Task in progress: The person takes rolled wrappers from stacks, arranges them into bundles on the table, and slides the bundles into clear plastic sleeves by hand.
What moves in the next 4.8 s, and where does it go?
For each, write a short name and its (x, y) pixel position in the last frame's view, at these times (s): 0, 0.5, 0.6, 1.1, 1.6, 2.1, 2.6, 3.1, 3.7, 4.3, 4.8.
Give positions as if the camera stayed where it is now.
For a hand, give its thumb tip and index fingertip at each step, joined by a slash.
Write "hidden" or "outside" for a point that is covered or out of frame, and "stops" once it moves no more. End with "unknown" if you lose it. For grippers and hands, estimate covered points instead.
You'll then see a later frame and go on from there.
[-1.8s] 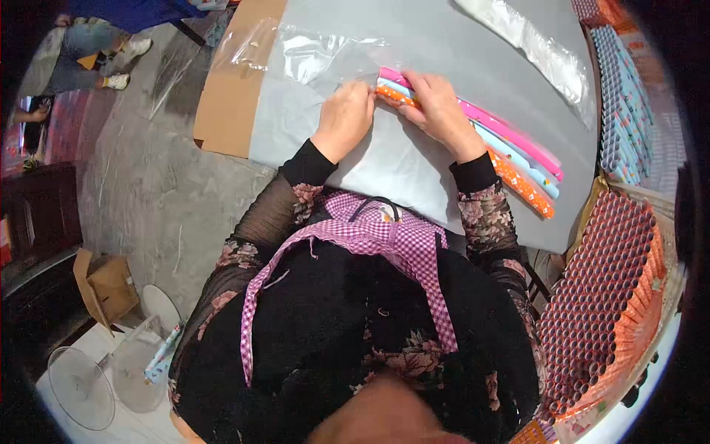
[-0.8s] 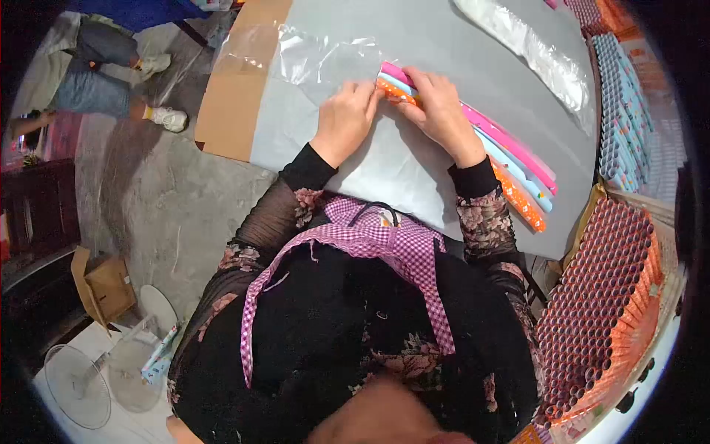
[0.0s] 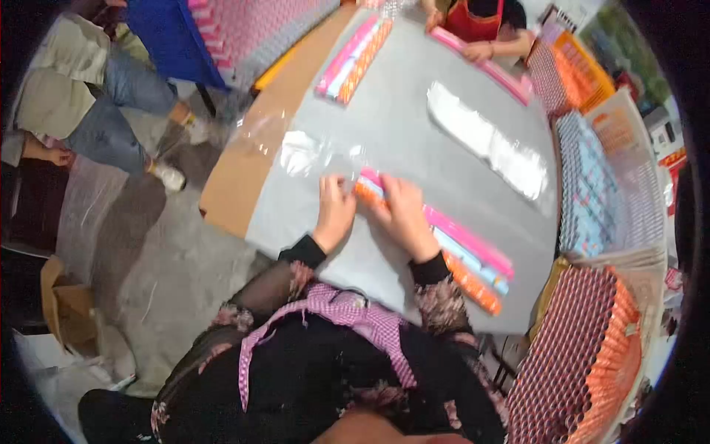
bundle of pink, blue and orange wrapping paper rolls: (438, 236) (430, 240) (433, 242) (423, 240) (423, 239) (423, 240) (422, 244) (408, 241) (390, 222) (378, 222) (376, 220)
clear plastic sleeve: (293, 151) (282, 166) (283, 165) (286, 166) (284, 171) (285, 172) (288, 178) (296, 178) (294, 175) (303, 181) (326, 190)
left hand: (347, 194)/(342, 180) (345, 198)/(344, 190) (346, 197)/(347, 193) (359, 207)/(360, 195) (338, 215)/(358, 177) (352, 215)/(363, 191) (356, 239)/(375, 200) (381, 258)/(401, 222) (382, 257)/(391, 225) (398, 276)/(411, 245) (411, 267)/(409, 240)
right hand: (374, 200)/(384, 174) (364, 211)/(371, 186) (363, 209)/(371, 183) (363, 209)/(366, 183) (362, 215)/(366, 187) (360, 226)/(371, 190) (431, 267)/(439, 228) (412, 259)/(421, 223) (443, 285)/(456, 248) (427, 280)/(440, 249) (411, 267)/(423, 239)

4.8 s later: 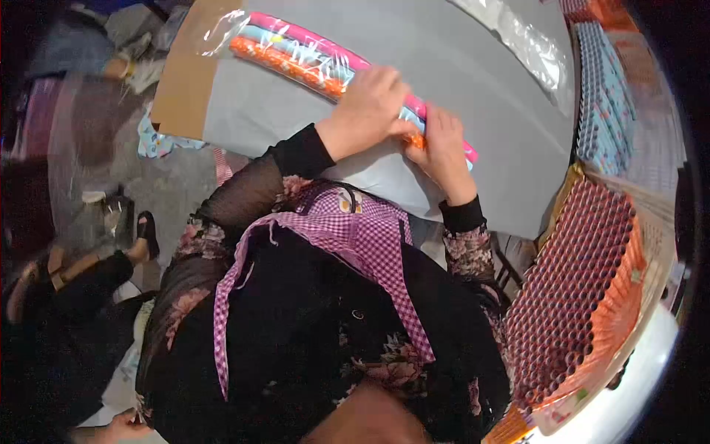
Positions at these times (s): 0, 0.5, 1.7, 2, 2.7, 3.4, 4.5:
bundle of pink, blue and orange wrapping paper rolls: (361, 80) (360, 76) (346, 69) (363, 78) (359, 80) (351, 75) (340, 69)
clear plastic sleeve: (291, 47) (293, 41) (318, 53) (351, 70) (368, 88) (365, 86) (361, 84)
left hand: (410, 138)/(407, 102) (402, 118)/(400, 113) (451, 183)/(442, 178) (467, 200)/(460, 196) (472, 216)/(467, 211) (404, 157)/(427, 112) (396, 137)/(409, 90)
right hand: (410, 140)/(425, 105) (409, 153)/(432, 103) (489, 156)/(458, 145) (501, 163)/(465, 147) (499, 171)/(474, 149) (496, 172)/(473, 149) (492, 174)/(491, 163)

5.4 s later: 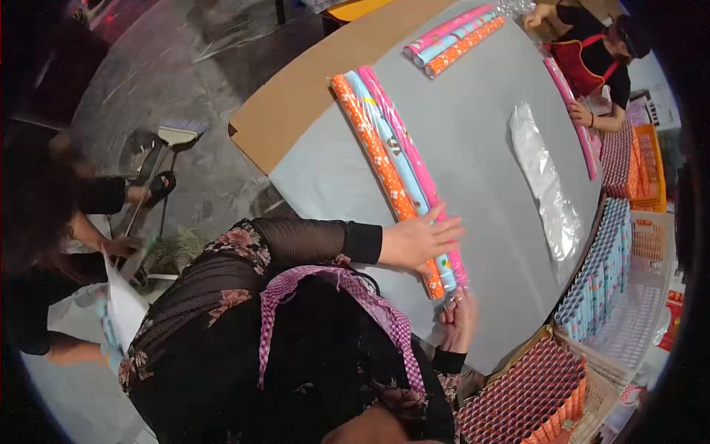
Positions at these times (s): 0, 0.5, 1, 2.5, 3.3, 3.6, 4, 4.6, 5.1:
bundle of pink, blue and orange wrapping paper rolls: (410, 181) (406, 173) (406, 176) (410, 181) (406, 181) (407, 185) (407, 173) (408, 173) (391, 217)
clear plastic sleeve: (417, 195) (414, 189) (414, 193) (417, 196) (411, 193) (412, 196) (414, 189) (416, 188) (398, 225)
left hand: (428, 276)/(457, 242) (429, 276)/(457, 243) (430, 275)/(457, 242) (434, 271)/(461, 240) (431, 270)/(458, 242) (433, 268)/(458, 239) (433, 269)/(460, 239) (437, 268)/(460, 236) (406, 276)/(437, 239)
right hand: (461, 285)/(456, 285) (464, 283)/(462, 293) (469, 275)/(467, 288) (465, 280)/(461, 288) (461, 281)/(458, 290) (461, 277)/(459, 288) (449, 290)/(443, 295) (455, 285)/(450, 293) (458, 303)/(452, 300)

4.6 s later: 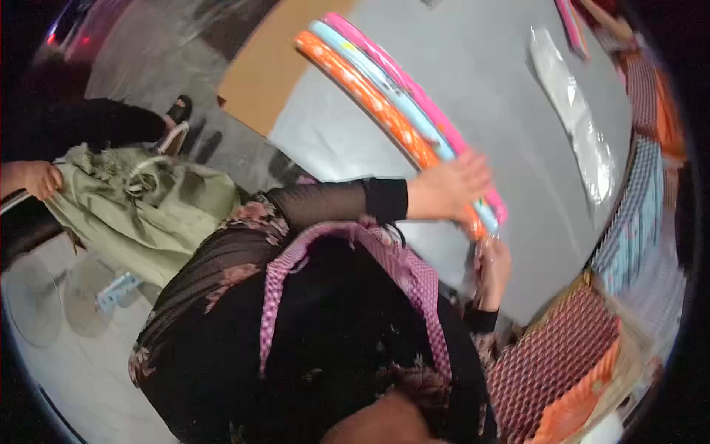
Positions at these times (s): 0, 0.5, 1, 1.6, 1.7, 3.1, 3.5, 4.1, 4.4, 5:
bundle of pink, blue and orange wrapping paper rolls: (419, 117) (405, 172) (401, 161) (392, 151) (390, 151) (409, 153) (400, 139) (395, 138) (395, 135) (420, 137)
clear plastic sleeve: (432, 132) (416, 177) (416, 174) (412, 168) (411, 168) (419, 164) (416, 156) (415, 152) (416, 149) (431, 150)
left hand: (465, 220)/(487, 183) (431, 234)/(460, 191) (407, 200)/(428, 152) (407, 201)/(428, 149) (407, 199)/(427, 148) (408, 183)/(430, 137) (412, 184)/(432, 132) (411, 183)/(431, 132) (412, 183)/(432, 134) (420, 165)/(442, 120)
right hand: (486, 237)/(481, 246) (491, 255)/(485, 252) (503, 243)/(498, 251) (506, 235)/(507, 246) (506, 236)/(506, 246) (500, 233)/(500, 242) (507, 243)/(497, 233) (497, 245)/(494, 258) (491, 246)/(492, 256) (508, 229)/(501, 238)

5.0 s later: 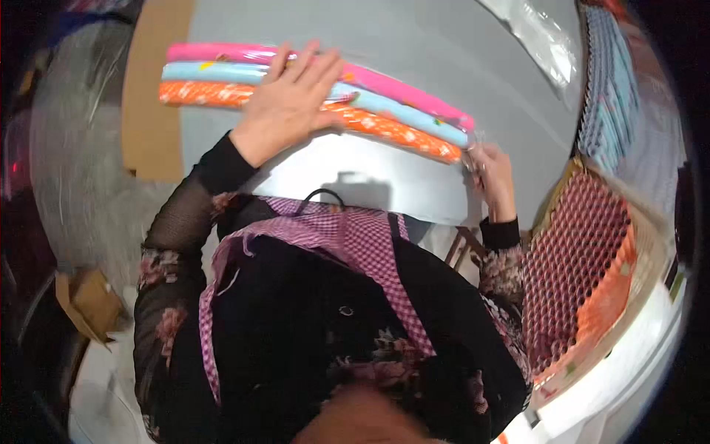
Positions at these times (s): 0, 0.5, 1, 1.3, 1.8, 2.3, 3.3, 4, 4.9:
bundle of pink, blue and orange wrapping paper rolls: (324, 90) (334, 95) (340, 92) (335, 91) (323, 78) (323, 105) (315, 104) (333, 97) (337, 90)
clear plastic sleeve: (346, 95) (355, 100) (367, 99) (363, 99) (348, 86) (343, 123) (335, 119) (356, 108) (362, 98)
left hand: (337, 119)/(340, 60) (337, 120)/(339, 61) (333, 126)/(339, 56) (332, 123)/(333, 55) (337, 125)/(332, 57) (337, 172)/(333, 128) (280, 146)/(264, 112) (256, 142)/(249, 125) (285, 104)/(283, 47)
right hand: (470, 144)/(466, 156) (466, 120)/(463, 132) (526, 161)/(519, 151) (465, 155)/(484, 118) (459, 143)/(465, 114) (435, 222)/(433, 225) (424, 208)/(419, 214) (469, 173)/(467, 151) (480, 157)/(482, 149)

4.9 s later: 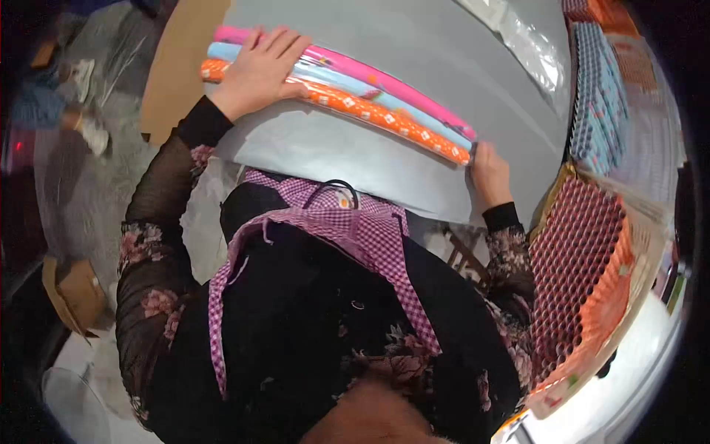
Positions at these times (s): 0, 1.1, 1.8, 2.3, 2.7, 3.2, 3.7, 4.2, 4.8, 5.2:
bundle of pink, blue and orange wrapping paper rolls: (349, 85) (358, 86) (336, 78) (320, 69) (328, 88) (296, 47) outside outside hidden hidden
clear plastic sleeve: (371, 93) (379, 96) (356, 85) (339, 74) (353, 88) (313, 33) outside outside hidden hidden
left hand: (303, 91)/(307, 40) (304, 88)/(316, 38) (275, 89)/(268, 28) (229, 68)/(222, 6) (247, 131)/(247, 72) (255, 147)/(220, 103) outside outside (546, 353)/(629, 286) (548, 275)/(620, 204)
right hand: (477, 156)/(479, 148) (382, 115)/(408, 73) (414, 147)/(441, 102) (414, 145)/(440, 100) (422, 128)/(437, 74) (381, 15)/outside (415, 104)/(421, 78) (402, 150)/(410, 128) (383, 174)/(390, 151) (620, 325)/(593, 312)

